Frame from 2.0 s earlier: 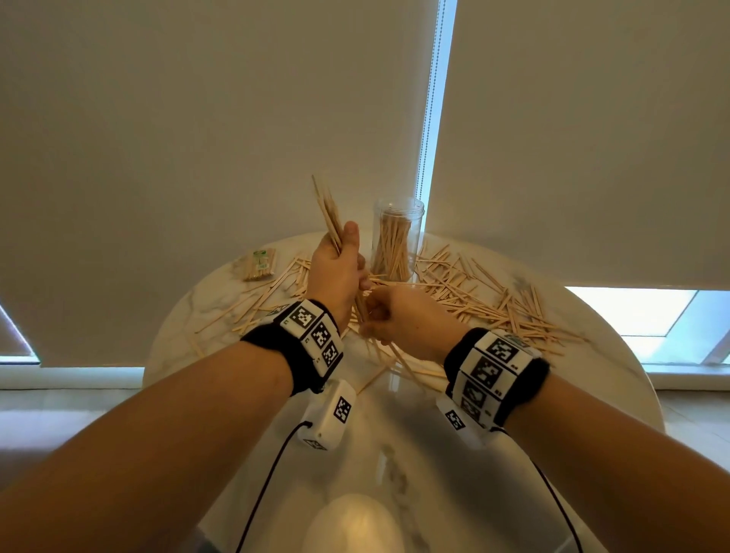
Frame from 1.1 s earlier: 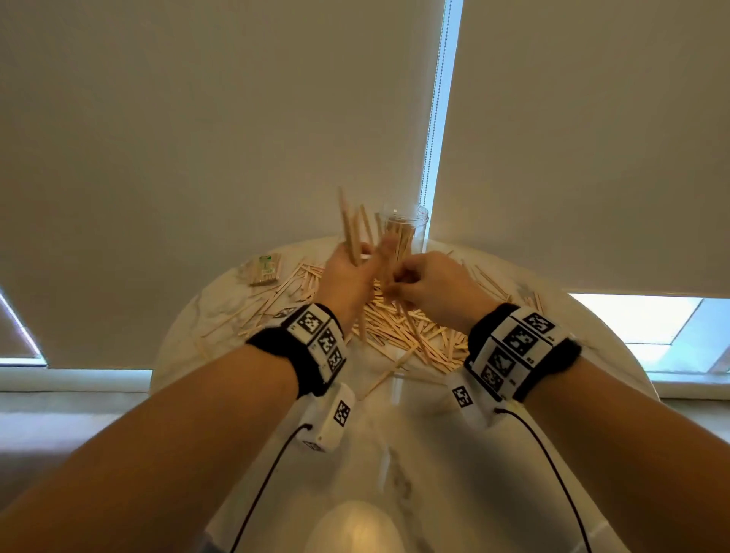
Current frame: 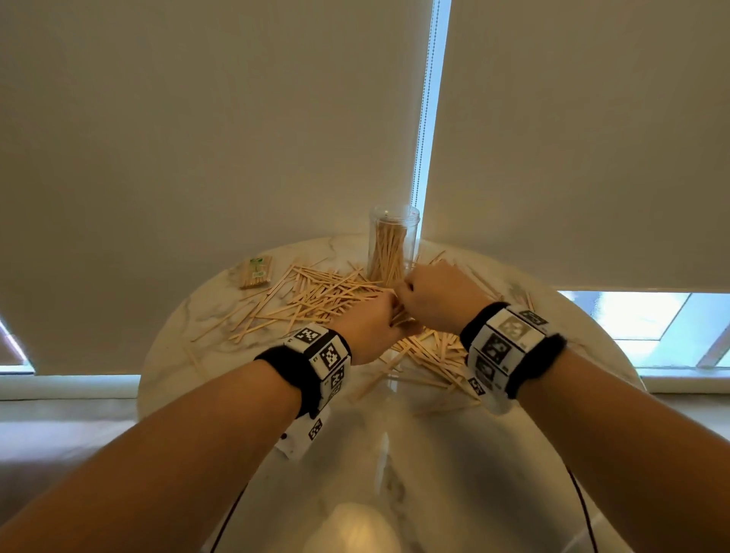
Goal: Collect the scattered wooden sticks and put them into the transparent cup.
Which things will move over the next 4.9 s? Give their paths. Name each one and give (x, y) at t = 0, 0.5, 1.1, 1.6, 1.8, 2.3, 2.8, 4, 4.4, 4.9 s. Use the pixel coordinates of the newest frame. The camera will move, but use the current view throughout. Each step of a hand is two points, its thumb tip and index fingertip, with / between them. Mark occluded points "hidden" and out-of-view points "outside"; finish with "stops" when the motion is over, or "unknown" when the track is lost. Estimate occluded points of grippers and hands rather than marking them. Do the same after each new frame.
bundle of wooden sticks: (397, 314) (386, 322) (399, 286) (405, 298) (406, 298) (407, 244) (399, 221) hidden hidden hidden
left hand: (424, 329)/(409, 311) (383, 337)/(390, 304) (365, 230)/(380, 256) (405, 266)/(395, 287) (405, 268)/(402, 287) (376, 214)/(386, 251) (411, 224)/(372, 197) (327, 329)/(298, 325) (295, 403)/(283, 405) (304, 290)/(287, 303)
right hand: (394, 276)/(411, 304) (377, 336)/(391, 333) (403, 299)/(414, 310) (399, 304)/(416, 310) (403, 303)/(418, 309) (413, 235)/(443, 255) (396, 204)/(414, 204) (382, 349)/(434, 346) (381, 345)/(423, 347) (389, 345)/(406, 339)

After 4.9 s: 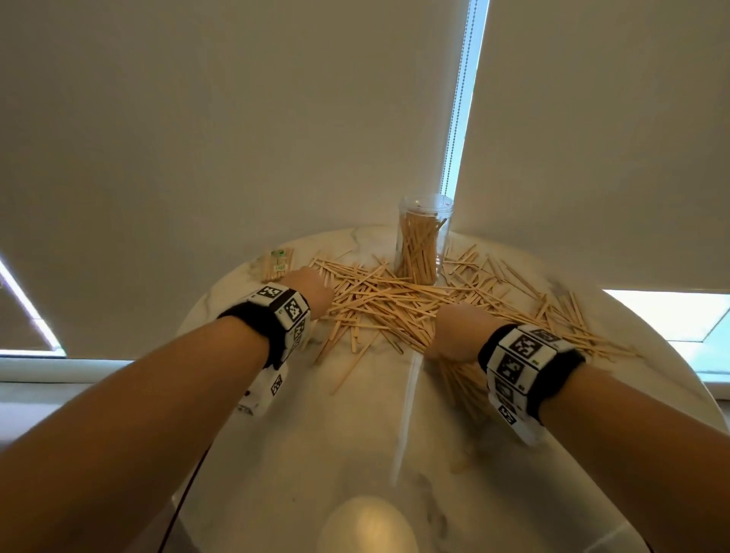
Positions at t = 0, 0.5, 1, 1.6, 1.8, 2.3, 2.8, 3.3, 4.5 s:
bundle of wooden sticks: hidden hidden hidden (465, 319) (451, 299) (431, 274) (408, 278) (402, 281) (411, 282)
left hand: (330, 288)/(312, 301) (376, 297)/(350, 304) (401, 311)/(360, 299) (381, 301)/(372, 310) (377, 299)/(369, 308) (394, 294)/(394, 293) (419, 301)/(415, 291) (418, 282)/(414, 293) (438, 279)/(433, 291)
right hand: (423, 351)/(441, 344) (422, 342)/(435, 340) (439, 340)/(447, 337) (455, 321)/(462, 328) (448, 304)/(455, 311) (427, 280)/(427, 285) (411, 284)/(403, 292) (427, 275)/(423, 276) (449, 230)/(443, 212)

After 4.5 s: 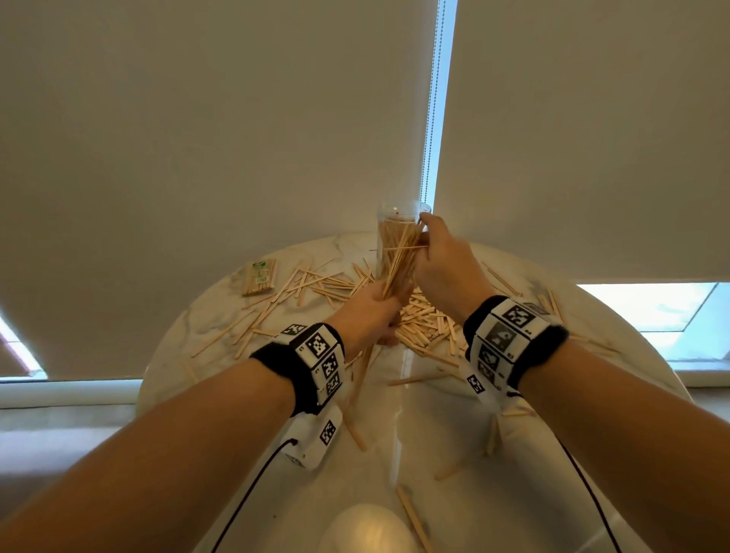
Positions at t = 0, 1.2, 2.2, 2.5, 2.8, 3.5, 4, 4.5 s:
bundle of wooden sticks: (388, 290) (364, 248) (396, 302) (400, 301) (412, 294) (397, 276) (399, 257) (394, 254)
left hand: (413, 286)/(410, 297) (380, 228)/(387, 243) (413, 332)/(404, 295) (419, 333)/(423, 276) (403, 265)/(387, 241) (377, 232)/(392, 249) (390, 221)/(391, 237) (387, 219)/(387, 244)
right hand: (422, 237)/(416, 219) (373, 328)/(387, 343) (394, 273)/(418, 300) (396, 277)/(415, 303) (438, 266)/(459, 297) (416, 256)/(424, 287) (423, 234)/(433, 266) (401, 225)/(415, 265)

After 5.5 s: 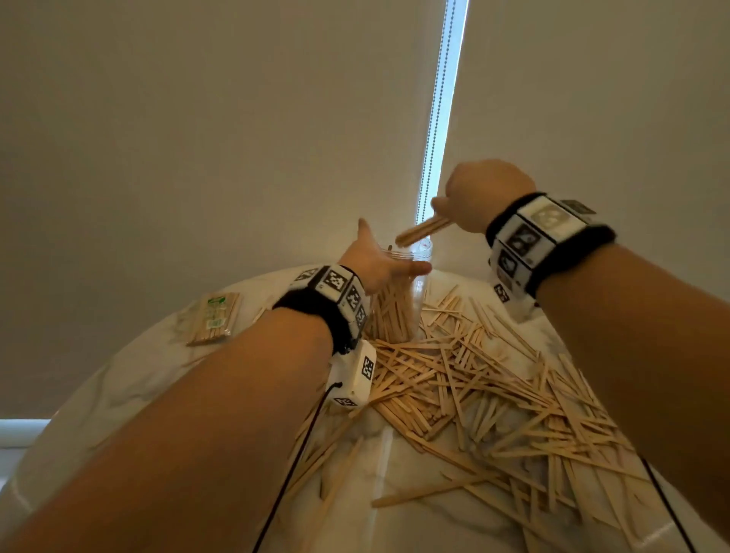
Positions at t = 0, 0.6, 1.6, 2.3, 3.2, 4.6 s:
bundle of wooden sticks: (431, 226) (399, 263) (401, 281) hidden hidden hidden
flat wooden stick: hidden hidden hidden hidden outside (467, 494)
left hand: (431, 262)/(360, 222) (419, 276)/(369, 233) (419, 276)/(369, 234) (427, 279)/(376, 250) (317, 509)/(266, 491) (329, 403)/(322, 407)
right hand: (435, 197)/(457, 205) (396, 247)/(387, 247) (407, 260)/(401, 257) (424, 203)/(416, 216) outside (467, 476)/(469, 474)

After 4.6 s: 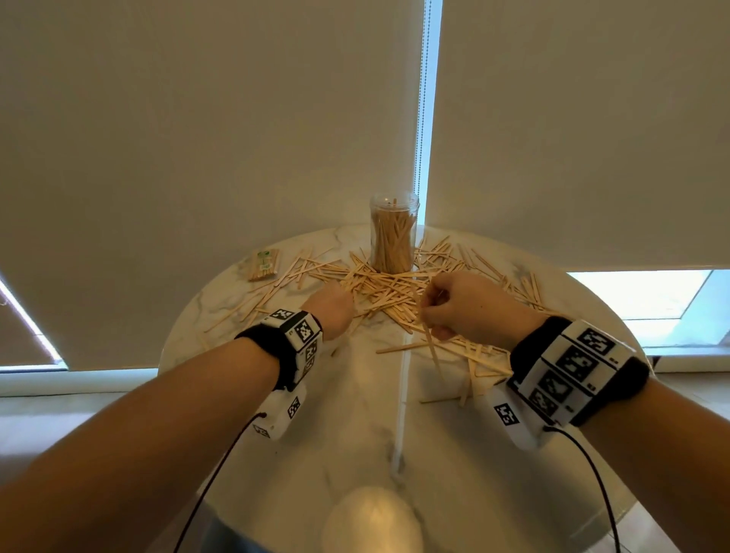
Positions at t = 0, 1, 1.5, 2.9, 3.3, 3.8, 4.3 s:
bundle of wooden sticks: (342, 296) (352, 285) (293, 348) (354, 293) (353, 295) (342, 293) (330, 289)
left hand: (347, 294)/(343, 302) (379, 289)/(363, 302) (292, 367)/(275, 374) (367, 288)/(352, 292) (359, 301)/(349, 301) unknown
right hand: (422, 312)/(424, 311) (410, 297)/(423, 301) (424, 363)/(449, 358) (394, 325)/(407, 302) (391, 321)/(419, 314) unknown

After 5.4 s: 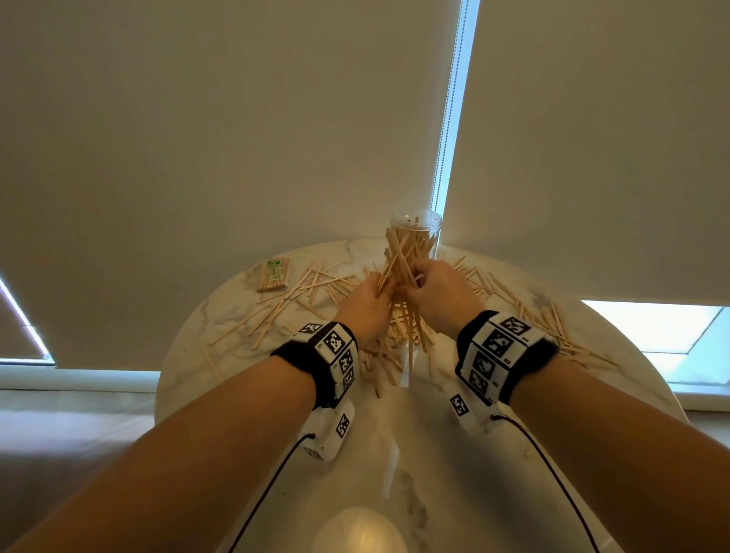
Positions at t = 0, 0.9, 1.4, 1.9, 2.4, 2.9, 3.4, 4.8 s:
bundle of wooden sticks: (397, 279) (351, 281) (373, 300) (372, 302) (349, 300) (367, 290) (370, 271) (402, 275)
left hand: (396, 274)/(399, 287) (356, 261)/(360, 266) (397, 243)/(400, 262) (399, 253)/(403, 266) (351, 253)/(360, 266) (361, 252)/(370, 265) (378, 237)/(382, 265) (411, 293)/(395, 314)
right hand: (394, 283)/(395, 281) (396, 292)/(403, 271) (381, 318)/(385, 286) (386, 310)/(386, 305) (468, 299)/(467, 307) (382, 315)/(391, 330) (375, 323)/(379, 324) (429, 222)/(415, 256)

